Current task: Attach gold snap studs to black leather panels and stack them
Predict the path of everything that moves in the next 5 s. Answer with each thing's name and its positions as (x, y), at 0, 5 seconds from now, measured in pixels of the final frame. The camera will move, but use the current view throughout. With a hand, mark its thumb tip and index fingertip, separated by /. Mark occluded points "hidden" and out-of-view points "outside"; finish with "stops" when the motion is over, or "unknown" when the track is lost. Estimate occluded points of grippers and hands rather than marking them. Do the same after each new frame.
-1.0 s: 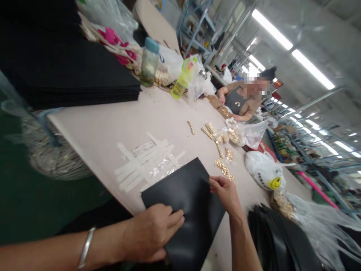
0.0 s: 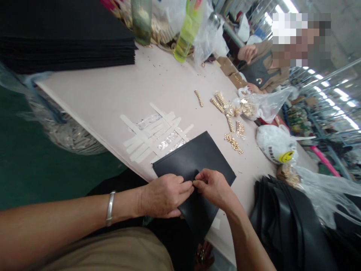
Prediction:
black leather panel: (195, 177) (303, 217)

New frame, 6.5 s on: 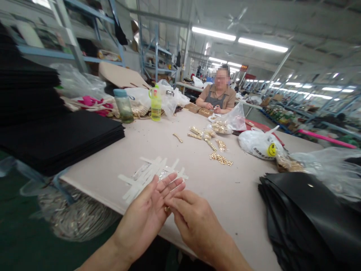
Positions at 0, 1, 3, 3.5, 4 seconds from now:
black leather panel: (65, 134) (65, 134) (61, 130) (59, 128) (164, 205)
gold snap stud: (167, 209) (178, 195) hidden hidden hidden
left hand: (159, 178)/(176, 176) (181, 192)/(183, 191) (85, 142)/(77, 140) (99, 144)/(101, 148) (143, 221)/(138, 216)
right hand: (176, 209)/(163, 209) (182, 197)/(174, 194) unknown

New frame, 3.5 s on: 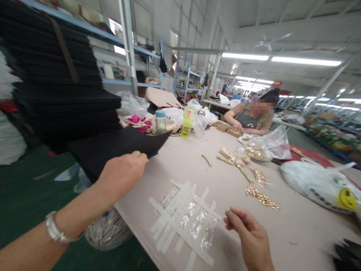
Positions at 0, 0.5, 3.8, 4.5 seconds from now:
black leather panel: (118, 149) (201, 256) (228, 252) (226, 251)
left hand: (143, 164)/(143, 167) (174, 270)/(167, 258) outside outside
right hand: (230, 213)/(230, 212) (212, 230)/(210, 230) (251, 214)/(250, 216) (232, 270)/(227, 269)

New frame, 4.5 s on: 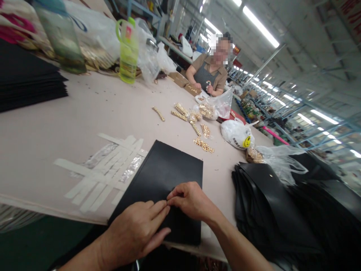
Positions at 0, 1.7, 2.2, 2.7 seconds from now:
black leather panel: (166, 192) (164, 188) (263, 180) (279, 191)
gold snap stud: (168, 202) (158, 193) (252, 177) (275, 184)
right hand: (170, 203)/(167, 203) (192, 167)/(195, 165) (312, 182)/(301, 178) (285, 193)/(287, 193)

